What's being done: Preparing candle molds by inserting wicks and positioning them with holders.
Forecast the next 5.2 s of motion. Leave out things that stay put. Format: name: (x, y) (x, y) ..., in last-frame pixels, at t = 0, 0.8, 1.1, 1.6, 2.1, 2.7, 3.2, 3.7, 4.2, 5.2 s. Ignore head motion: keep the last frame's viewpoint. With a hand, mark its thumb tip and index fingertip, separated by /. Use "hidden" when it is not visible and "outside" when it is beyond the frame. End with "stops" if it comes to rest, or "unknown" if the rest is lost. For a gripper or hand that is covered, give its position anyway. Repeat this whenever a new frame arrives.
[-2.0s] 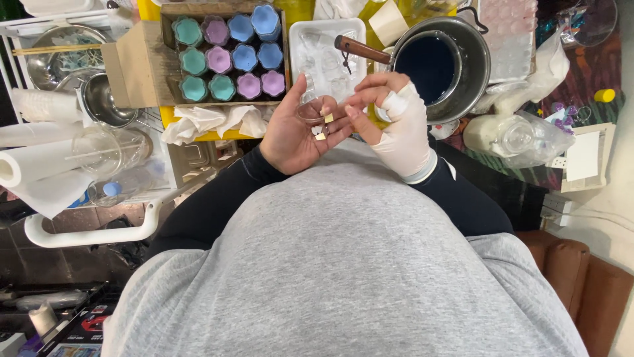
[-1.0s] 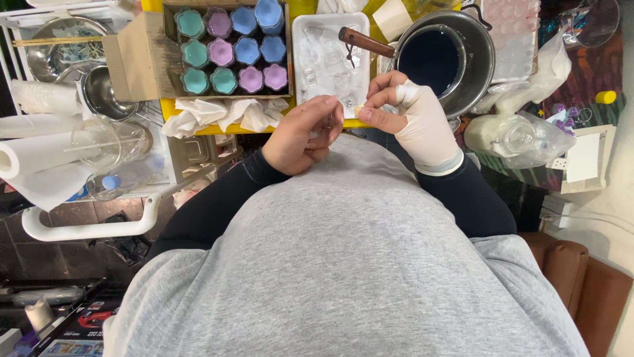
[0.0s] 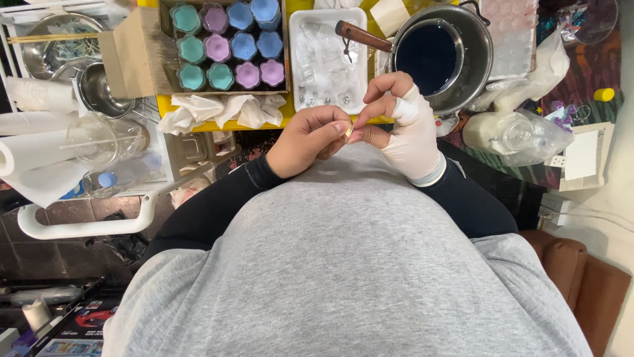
clear plastic tealight cup: hidden (317, 123) (317, 105) (328, 108) (331, 110) (329, 105) (334, 113) (338, 119) (339, 117) (307, 115)
small yellow adhesive square: (349, 131) (355, 118) (333, 133) (333, 127) (338, 128) (336, 126) (337, 133) (331, 138) (331, 138) (306, 130)
left hand: (343, 124)/(349, 135) (307, 81)/(335, 105) (297, 76)/(331, 98) (301, 76)/(340, 103) (302, 77)/(348, 104) (299, 80)/(342, 97) (307, 82)/(348, 106) (312, 82)/(353, 124) (317, 84)/(356, 121) (290, 74)/(318, 113)
right hand: (346, 142)/(362, 123) (359, 116)/(376, 107) (339, 135)/(343, 136) (337, 138)/(343, 131) (345, 134)/(352, 125) (336, 139)/(338, 141) (347, 134)/(355, 129) (342, 138)/(348, 127) (347, 133)/(349, 124) (370, 107)/(380, 104)

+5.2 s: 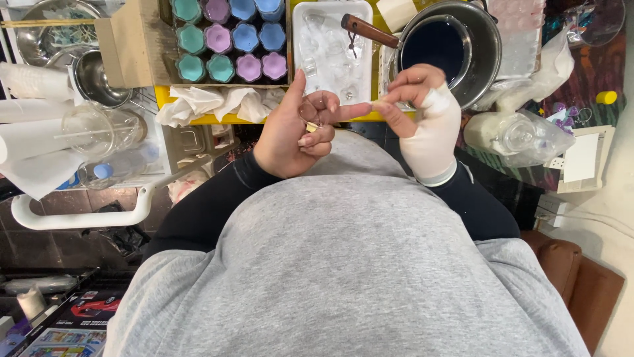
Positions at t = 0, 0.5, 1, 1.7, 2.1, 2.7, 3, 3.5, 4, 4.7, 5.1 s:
clear plastic tealight cup: (313, 111) (314, 117) (318, 117) (320, 116) (327, 114) (335, 125) (335, 125) (337, 115) stops
left hand: (296, 68)/(325, 110) (300, 73)/(325, 119) (305, 75)/(332, 124) (302, 75)/(332, 123) (306, 72)/(348, 114) (306, 74)/(357, 116) (308, 73)/(359, 116) (309, 75)/(356, 116) (315, 76)/(357, 115) stops
right hand: (378, 106)/(389, 103) (378, 126)/(378, 124) (378, 130)/(385, 131) (370, 112)/(383, 106) (370, 119)/(381, 112) (343, 122)/(351, 118) (343, 123)/(350, 116) (350, 119)/(352, 113) (351, 126)/(353, 119) (348, 127)/(348, 120) (348, 128)/(348, 120)

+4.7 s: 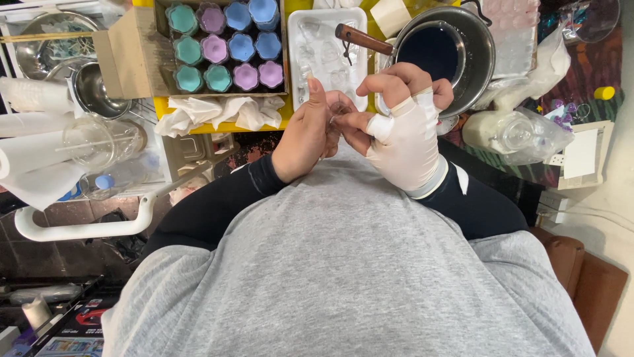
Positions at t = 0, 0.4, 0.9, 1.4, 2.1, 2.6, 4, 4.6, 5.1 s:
clear plastic tealight cup: (335, 118) (334, 116) (336, 116) (337, 116) (329, 108) (328, 111) (270, 119) (320, 120) (331, 122)
short wick with metal tab: hidden hidden hidden hidden hidden hidden (326, 93) (336, 125) (330, 129)
left hand: (311, 78)/(352, 120) (311, 80)/(352, 121) (315, 80)/(354, 120) (314, 80)/(354, 121) (302, 79)/(349, 103) (303, 80)/(346, 106) (246, 95)/(280, 114) (283, 81)/(330, 115) (298, 86)/(344, 120)
right hand: (345, 129)/(344, 122) (345, 131)/(344, 123) (346, 129)/(350, 125) (344, 131)/(354, 132) (338, 144)/(348, 134) (340, 144)/(341, 135) (320, 98)/(322, 94) (344, 132)/(348, 124) (335, 141)/(338, 135)

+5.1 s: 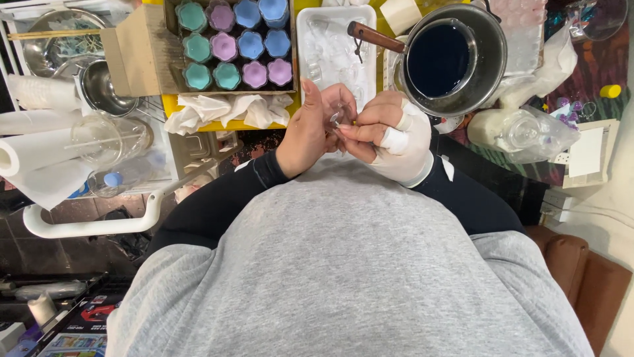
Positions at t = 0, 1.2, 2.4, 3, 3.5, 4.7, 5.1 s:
clear plastic tealight cup: (336, 119) (332, 122) (330, 120) (326, 120) (325, 125) (407, 136) (400, 131)
left hand: (303, 83)/(349, 117) (302, 90)/(348, 121) (301, 90)/(345, 123) (293, 87)/(341, 118) (293, 84)/(344, 121) (334, 76)/(336, 72) (341, 70)/(344, 70)
right hand: (339, 138)/(343, 133) (339, 135)/(338, 127) (333, 135)/(341, 130) (328, 134)/(337, 124) (331, 133)/(337, 124) (397, 153)/(396, 124) (382, 153)/(380, 127)

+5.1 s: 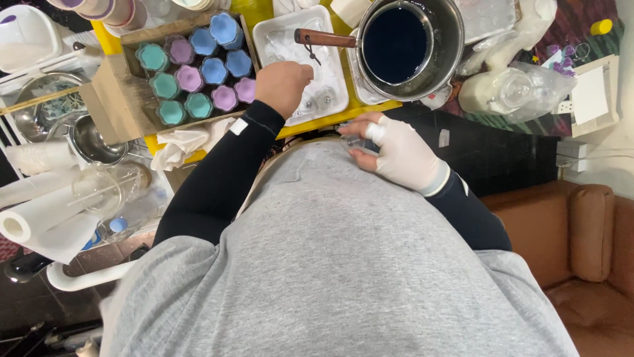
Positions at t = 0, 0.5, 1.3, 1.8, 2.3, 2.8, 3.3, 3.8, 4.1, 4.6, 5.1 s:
clear plastic tealight cup: (354, 137) (317, 86) (305, 85) hidden hidden hidden hidden hidden hidden hidden hidden
clear plastic tealight cup: hidden (262, 106) (246, 99) (264, 121) (255, 130) (191, 141) (232, 127) (214, 137) (216, 133) (216, 127) (234, 106)
left hand: (303, 80)/(305, 80) (267, 115)/(263, 112) (254, 117)/(251, 111) (258, 140)/(258, 133) (274, 144)/(252, 116) (167, 131)/(201, 130) (235, 127)/(234, 123) (221, 136)/(219, 125) (225, 131)/(222, 121) (221, 124)/(222, 118) (237, 93)/(249, 96)
right hand: (350, 157)/(342, 132) (314, 97)/(306, 79) (283, 164)/(272, 157) (271, 129)/(270, 106) (265, 133)/(269, 114) (279, 148)/(283, 142) outside outside outside outside (252, 1)/outside

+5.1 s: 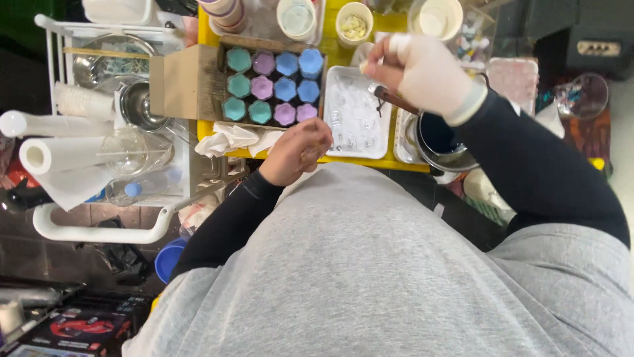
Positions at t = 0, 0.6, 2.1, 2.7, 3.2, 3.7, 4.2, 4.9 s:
clear plastic tealight cup: (311, 142) hidden hidden hidden hidden (354, 148) (352, 133) (362, 155)
small yellow adhesive square: (364, 67) (377, 154) (377, 147) (376, 149) (376, 156) (371, 156) (353, 152) (351, 168)
left hand: (319, 133)/(327, 138) (370, 151)/(372, 152) (371, 153)/(375, 155) (364, 145)/(365, 149) (366, 154)/(367, 160) (360, 121)/(362, 142) (339, 108)/(365, 119) (355, 125)/(378, 149)
right hand: (368, 73)/(371, 69) (381, 164)/(384, 163) (381, 157)/(384, 149) (394, 161)/(393, 162) (385, 174)/(388, 172) (388, 171)/(392, 171) (370, 180)/(371, 177) (383, 175)/(388, 169)

